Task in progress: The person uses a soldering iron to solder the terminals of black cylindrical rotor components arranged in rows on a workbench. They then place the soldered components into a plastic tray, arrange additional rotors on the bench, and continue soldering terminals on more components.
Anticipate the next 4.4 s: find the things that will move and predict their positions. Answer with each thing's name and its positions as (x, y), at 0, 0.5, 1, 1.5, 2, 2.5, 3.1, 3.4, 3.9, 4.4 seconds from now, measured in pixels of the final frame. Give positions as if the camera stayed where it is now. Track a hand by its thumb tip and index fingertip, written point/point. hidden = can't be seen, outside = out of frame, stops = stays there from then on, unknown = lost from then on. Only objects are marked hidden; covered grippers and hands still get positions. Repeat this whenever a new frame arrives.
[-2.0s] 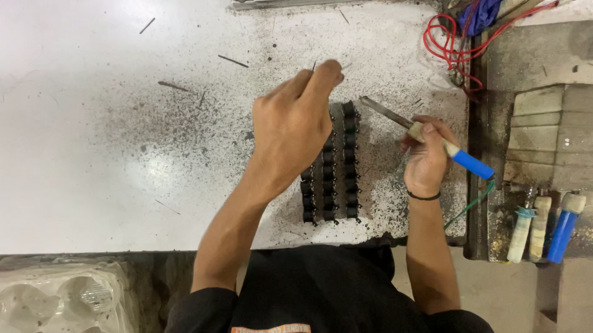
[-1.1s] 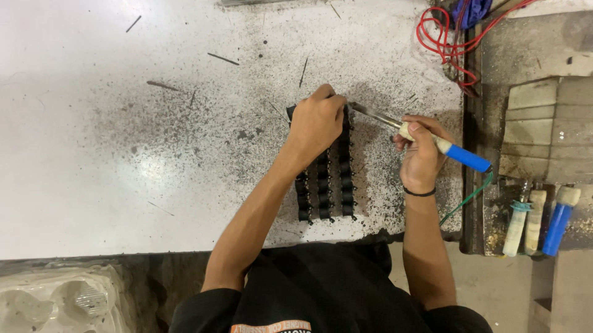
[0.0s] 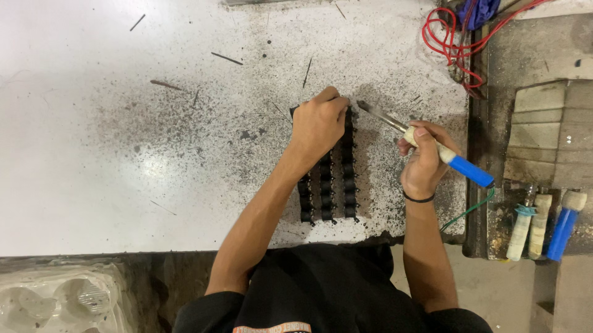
soldering iron with blue and cream handle: (426, 143) (437, 147) (423, 159) (423, 161) (425, 160) (428, 161) (425, 177) stops
left hand: (342, 108)/(345, 105) (343, 107)/(340, 102) (344, 126)/(348, 119) (345, 125)/(348, 120) (343, 128)/(347, 122) (344, 122)/(346, 115) (344, 143)/(347, 135) (349, 146)/(349, 138) (347, 141)/(350, 136) (347, 141)/(348, 138)
right hand: (422, 130)/(414, 125) (435, 134)/(427, 130) (420, 147)/(414, 141) (420, 150)/(414, 144) (425, 149)/(418, 143) (429, 151)/(419, 146) (424, 167)/(415, 159) (425, 166)/(415, 160) (419, 170)/(413, 162) (426, 170)/(419, 160)

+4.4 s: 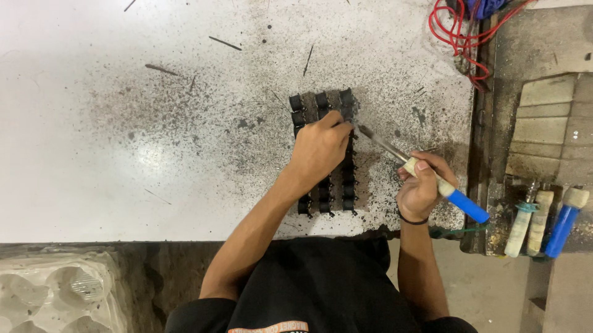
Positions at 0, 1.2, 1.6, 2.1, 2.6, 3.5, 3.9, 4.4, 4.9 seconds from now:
soldering iron with blue and cream handle: (423, 174) (423, 191) (422, 191) (427, 193) (423, 195) (429, 197) (430, 195) (436, 189) (440, 189)
left hand: (346, 133)/(348, 129) (345, 151)/(347, 147) (344, 155)/(347, 150) (345, 151)/(351, 145) (345, 148)/(348, 144) (345, 152)/(345, 144) stops
right hand: (426, 164)/(420, 154) (424, 181)/(416, 172) (422, 182)/(417, 174) (429, 184)/(421, 176) (423, 183)/(418, 176) (419, 189)/(417, 174) (413, 185)/(412, 171) (414, 177)/(414, 163) (418, 176)/(418, 162)

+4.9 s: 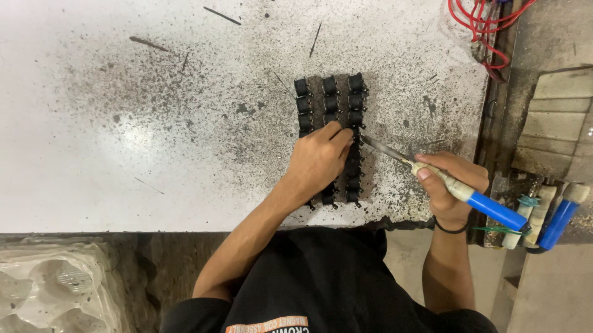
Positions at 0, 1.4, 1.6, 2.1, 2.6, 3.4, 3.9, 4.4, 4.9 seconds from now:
soldering iron with blue and cream handle: (444, 181) (448, 170) (449, 171) (452, 169) (455, 169) (452, 173) (452, 172) (464, 176) (431, 197)
left hand: (347, 145)/(349, 137) (347, 145)/(348, 137) (347, 146)/(349, 136) (347, 145)/(350, 136) (347, 146)/(351, 134) (348, 146)/(351, 135) (349, 146)/(351, 135) (344, 147)/(349, 134) (345, 161)/(350, 148)
right hand: (423, 168)/(422, 153) (418, 158)/(420, 145) (421, 160)/(421, 145) (427, 156)/(424, 147) (433, 155)/(429, 144) (428, 159)/(427, 148) (418, 154)/(419, 146) (452, 166)/(442, 160) (431, 190)/(424, 181)

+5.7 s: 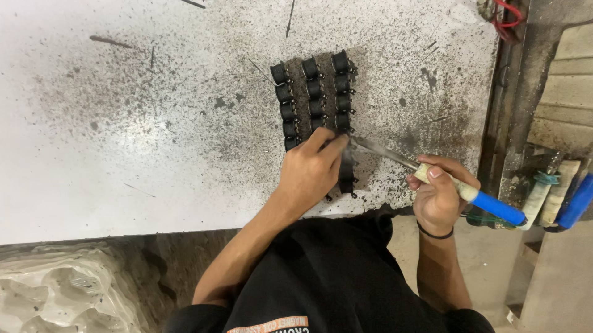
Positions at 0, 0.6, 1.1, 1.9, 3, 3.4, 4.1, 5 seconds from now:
soldering iron with blue and cream handle: (437, 179) (435, 182) (436, 183) (439, 188) (439, 206) (438, 203) (441, 208) (443, 218)
left hand: (340, 148)/(346, 138) (341, 153)/(347, 138) (340, 146)/(346, 138) (338, 147)/(346, 140) (343, 171)/(349, 156) (342, 169)/(349, 155) (340, 170)/(348, 153) (341, 183)/(348, 171)
right hand: (438, 170)/(427, 162) (434, 172)/(425, 162) (435, 174)/(428, 164) (435, 179)/(433, 165) (434, 196)/(426, 184) (436, 193)/(427, 183) (438, 196)/(429, 186) (440, 211)/(432, 199)

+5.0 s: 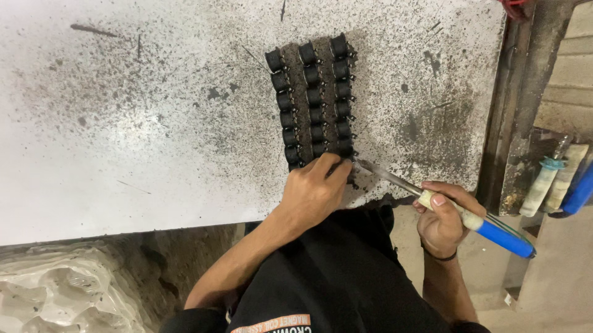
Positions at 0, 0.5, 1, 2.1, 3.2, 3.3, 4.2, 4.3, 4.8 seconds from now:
soldering iron with blue and cream handle: (445, 207) (441, 210) (443, 217) (466, 223) (436, 225) (436, 227) (440, 233) (439, 234) (448, 235)
left hand: (341, 174)/(348, 162) (341, 180)/(351, 162) (342, 177)/(348, 163) (341, 177)/(341, 170) (333, 198)/(344, 181) stops
right hand: (442, 199)/(433, 187) (439, 199)/(427, 191) (438, 208)/(431, 192) (464, 214)/(455, 198) (433, 218)/(420, 210) (433, 219)/(420, 210) (436, 224)/(426, 213) stops

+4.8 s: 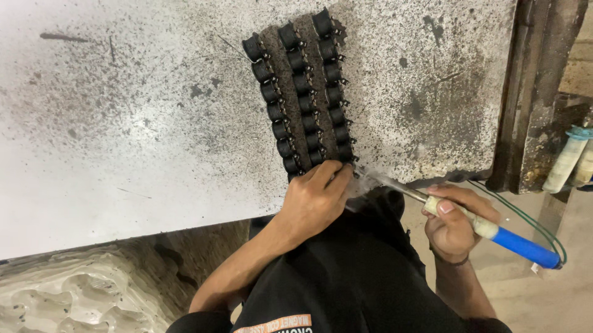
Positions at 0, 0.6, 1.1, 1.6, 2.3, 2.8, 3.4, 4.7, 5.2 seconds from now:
soldering iron with blue and cream handle: (461, 217) (457, 218) (483, 213) (453, 171) (443, 169) (446, 168) (447, 165) hidden hidden
black cylindrical rotor: (350, 166) (350, 166) (350, 166) (350, 166) (329, 169) (336, 199) (332, 164) (333, 154) (333, 154)
left hand: (341, 188)/(350, 167) (337, 187)/(348, 167) (341, 182)/(343, 169) (333, 181)/(332, 172) (324, 178)/(326, 164) (323, 206)/(325, 187) (331, 172)/(331, 159) (135, 99)/(133, 106) (190, 92)/(186, 94)
right hand: (448, 209)/(437, 192) (447, 208)/(437, 192) (478, 202)/(464, 191) (462, 175)/(459, 153) (447, 170)/(445, 148) (452, 169)/(449, 146) (452, 167)/(453, 144) outside outside

